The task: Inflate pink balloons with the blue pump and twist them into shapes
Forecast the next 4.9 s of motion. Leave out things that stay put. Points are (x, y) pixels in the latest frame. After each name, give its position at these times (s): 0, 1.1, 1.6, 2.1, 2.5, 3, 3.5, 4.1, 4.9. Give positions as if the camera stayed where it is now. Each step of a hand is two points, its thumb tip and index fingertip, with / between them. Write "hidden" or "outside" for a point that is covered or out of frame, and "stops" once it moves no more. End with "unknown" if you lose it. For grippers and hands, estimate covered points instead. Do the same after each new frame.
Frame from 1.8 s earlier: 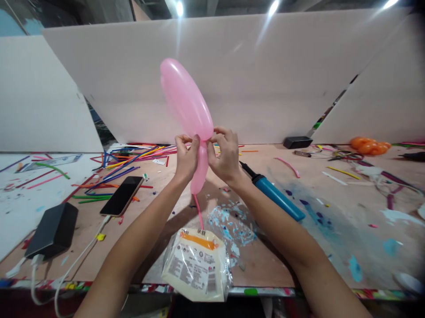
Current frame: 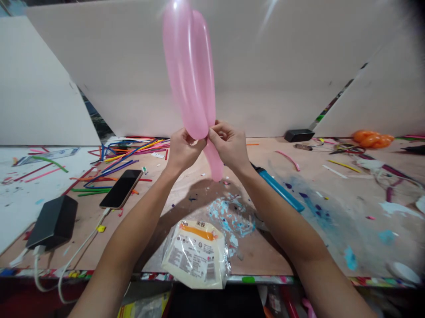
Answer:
pink twisting balloon: (193, 84) (254, 87) (273, 149) (301, 125) (224, 80) (179, 115) (180, 114) (205, 131) (193, 130)
left hand: (211, 135)/(205, 135) (208, 143)/(213, 143) (221, 154)/(226, 150) (221, 146)/(222, 138) (215, 136)/(221, 142) (188, 124)/(177, 116) (186, 127)/(170, 118) (202, 147)/(204, 138) (192, 142)/(190, 132)
right hand: (205, 128)/(205, 135) (211, 137)/(206, 131) unknown

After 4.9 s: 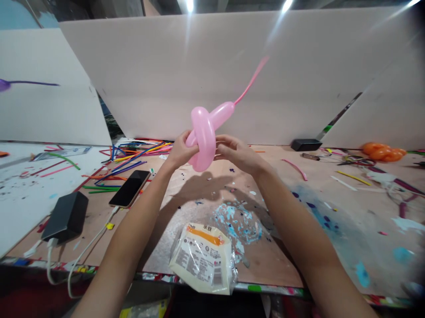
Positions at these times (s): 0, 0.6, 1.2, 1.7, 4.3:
pink twisting balloon: (205, 135) (216, 138) (218, 139) (215, 144) (206, 130)
left hand: (203, 147)/(201, 137) (209, 153)/(206, 142) (212, 151)/(213, 145) (214, 150)/(207, 154) (211, 141)/(208, 145)
right hand: (214, 149)/(207, 145) (217, 148)/(230, 120) (220, 150)/(231, 116) (234, 129)/(228, 122) (224, 145)/(220, 149)

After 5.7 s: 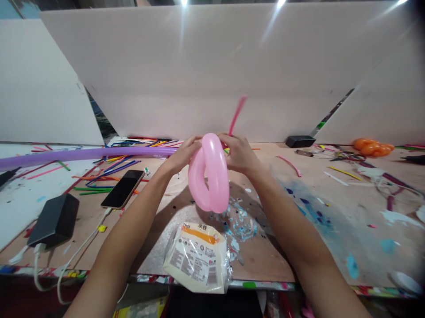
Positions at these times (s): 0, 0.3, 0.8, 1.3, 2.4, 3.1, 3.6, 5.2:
pink twisting balloon: (210, 172) (204, 175) (199, 180) (216, 180) (205, 148) (211, 140) (209, 141) hidden
left hand: (207, 145)/(210, 143) (215, 158)/(215, 142) (207, 160)/(215, 142) (211, 168)/(226, 168) (208, 143)/(195, 123) (201, 136)/(199, 133) (190, 131)/(188, 132) unknown
right hand: (217, 152)/(212, 149) (217, 150)/(210, 147) (216, 147)/(213, 147) (219, 145)/(218, 139) unknown

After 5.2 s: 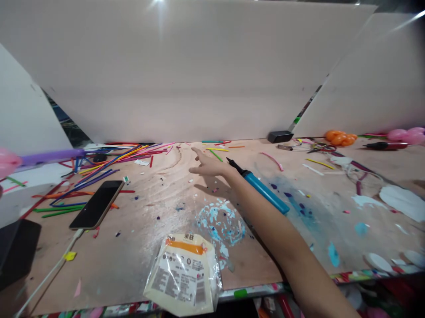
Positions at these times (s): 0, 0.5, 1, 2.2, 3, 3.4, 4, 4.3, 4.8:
pink twisting balloon: hidden hidden hidden (177, 138) (190, 143) (184, 142) (187, 161) (178, 185) (174, 187)
right hand: (190, 171)/(190, 148) (192, 175)/(188, 157) (188, 154)/(186, 149) (208, 137)/(209, 138) (223, 115)/(221, 139) (208, 137)/(208, 132) (200, 150)/(198, 150) (194, 157)/(189, 158) (183, 167)/(183, 161)

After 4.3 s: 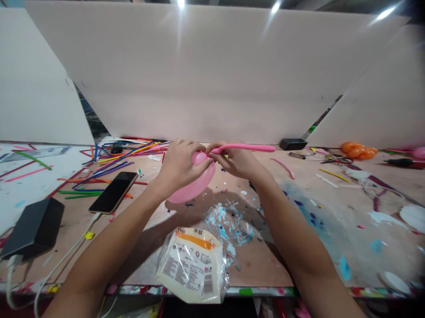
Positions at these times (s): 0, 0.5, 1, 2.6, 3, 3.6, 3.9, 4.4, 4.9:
pink twisting balloon: (194, 179) (192, 181) (213, 193) (218, 237) (218, 237) (216, 239) (216, 238) (204, 213) (215, 219)
left hand: (213, 160)/(208, 154) (207, 163)/(209, 165) (213, 155)/(215, 161) (212, 148)/(215, 147) (215, 150)/(214, 150) (211, 154)/(205, 163) (214, 149)/(201, 165) (212, 146)/(208, 160) (213, 146)/(205, 162)
right hand: (212, 155)/(206, 156) (203, 162)/(202, 157) (209, 152)/(208, 152) unknown

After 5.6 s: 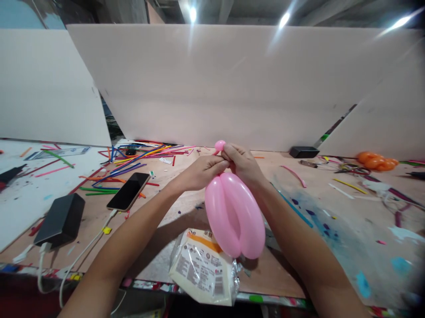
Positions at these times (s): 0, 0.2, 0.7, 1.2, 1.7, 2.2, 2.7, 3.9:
pink twisting balloon: (234, 213) (231, 207) (199, 192) (216, 213) (214, 213) (216, 201) (207, 183) (221, 193)
left hand: (229, 162)/(217, 175) (229, 162)/(218, 177) (221, 153)/(224, 148) (219, 148)/(220, 145) (221, 150)/(222, 151) (223, 152)/(220, 148) (222, 161)/(223, 164) (222, 157)/(222, 159)
right hand: (223, 144)/(232, 160) (220, 147)/(229, 162) (214, 151)/(215, 163) (214, 153)/(212, 158) (220, 150)/(217, 164) (221, 145)/(220, 159) (222, 146)/(217, 150) (220, 153)/(217, 155)

